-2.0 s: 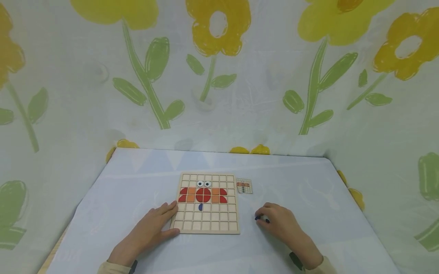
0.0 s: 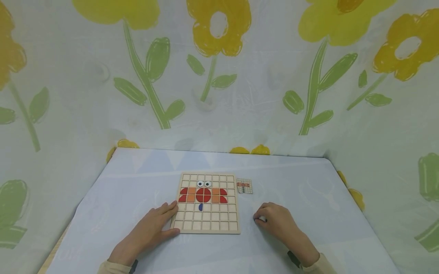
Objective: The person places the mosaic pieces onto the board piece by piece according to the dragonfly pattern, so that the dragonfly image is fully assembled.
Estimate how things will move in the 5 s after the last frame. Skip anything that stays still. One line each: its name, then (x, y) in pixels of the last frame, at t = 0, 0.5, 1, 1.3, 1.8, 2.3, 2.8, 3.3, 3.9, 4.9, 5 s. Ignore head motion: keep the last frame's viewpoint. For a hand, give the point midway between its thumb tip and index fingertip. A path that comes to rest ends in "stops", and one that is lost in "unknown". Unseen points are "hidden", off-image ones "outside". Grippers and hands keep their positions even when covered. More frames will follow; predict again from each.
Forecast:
blue semicircle mosaic piece: (257, 218) (248, 209) (226, 196) (216, 193) (207, 202) (204, 206) stops
right hand: (255, 222) (246, 212) (224, 200) (214, 196) (204, 206) (201, 210) (201, 211) (202, 212) (225, 201) (266, 223) (266, 225)

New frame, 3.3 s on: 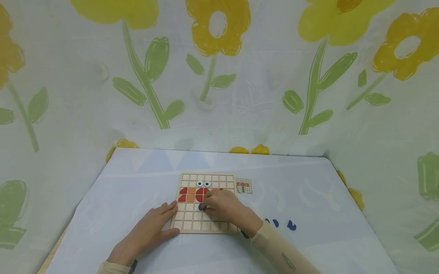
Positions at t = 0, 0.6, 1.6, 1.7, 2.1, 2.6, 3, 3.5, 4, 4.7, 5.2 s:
blue semicircle mosaic piece: (267, 221) (267, 221) (267, 221) (267, 221) (266, 222) (264, 223) (265, 222) (264, 222) (263, 222) (262, 220) (250, 211)
right hand: (202, 211) (224, 201) (265, 223) (266, 225) (264, 227) (264, 226) (265, 225) (263, 226) (263, 227) (261, 224) (249, 215)

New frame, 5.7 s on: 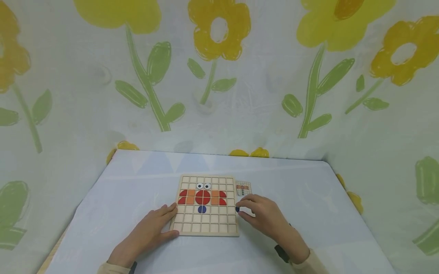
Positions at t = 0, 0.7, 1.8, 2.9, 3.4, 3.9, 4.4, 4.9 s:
blue semicircle mosaic piece: (237, 209) (215, 204) (199, 218) stops
right hand: (236, 212) (213, 207) (195, 222) (194, 222) (196, 223) (207, 219) (245, 214) (272, 224)

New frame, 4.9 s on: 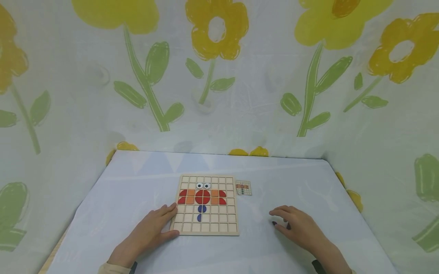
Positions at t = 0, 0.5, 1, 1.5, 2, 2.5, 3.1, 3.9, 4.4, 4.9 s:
blue semicircle mosaic piece: (274, 223) (275, 224) (276, 225) (275, 225) (275, 225) (275, 225) (267, 217) (247, 213) (234, 207) (219, 201)
right hand: (271, 223) (275, 228) (275, 230) (275, 229) (275, 229) (274, 229) (267, 220) (246, 215) (231, 209) (217, 204)

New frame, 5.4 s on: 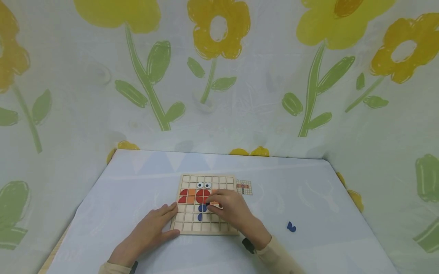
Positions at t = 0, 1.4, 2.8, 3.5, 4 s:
blue semicircle mosaic piece: (207, 204) (204, 218) stops
right hand: (205, 207) (201, 221) (260, 208) (288, 223) (286, 228)

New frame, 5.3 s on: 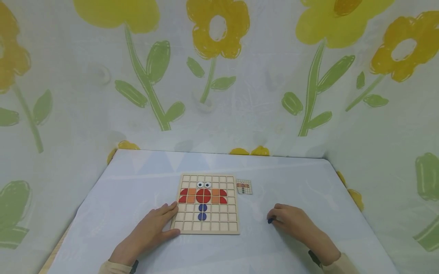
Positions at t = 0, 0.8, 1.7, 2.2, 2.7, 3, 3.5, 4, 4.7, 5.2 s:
blue semicircle mosaic piece: (270, 220) (268, 222) (266, 218) (250, 209) (229, 202) (218, 201) (202, 209) (199, 224) stops
right hand: (271, 223) (267, 225) (265, 222) (248, 212) (227, 204) (216, 203) (200, 213) (196, 226) (194, 228) (194, 229)

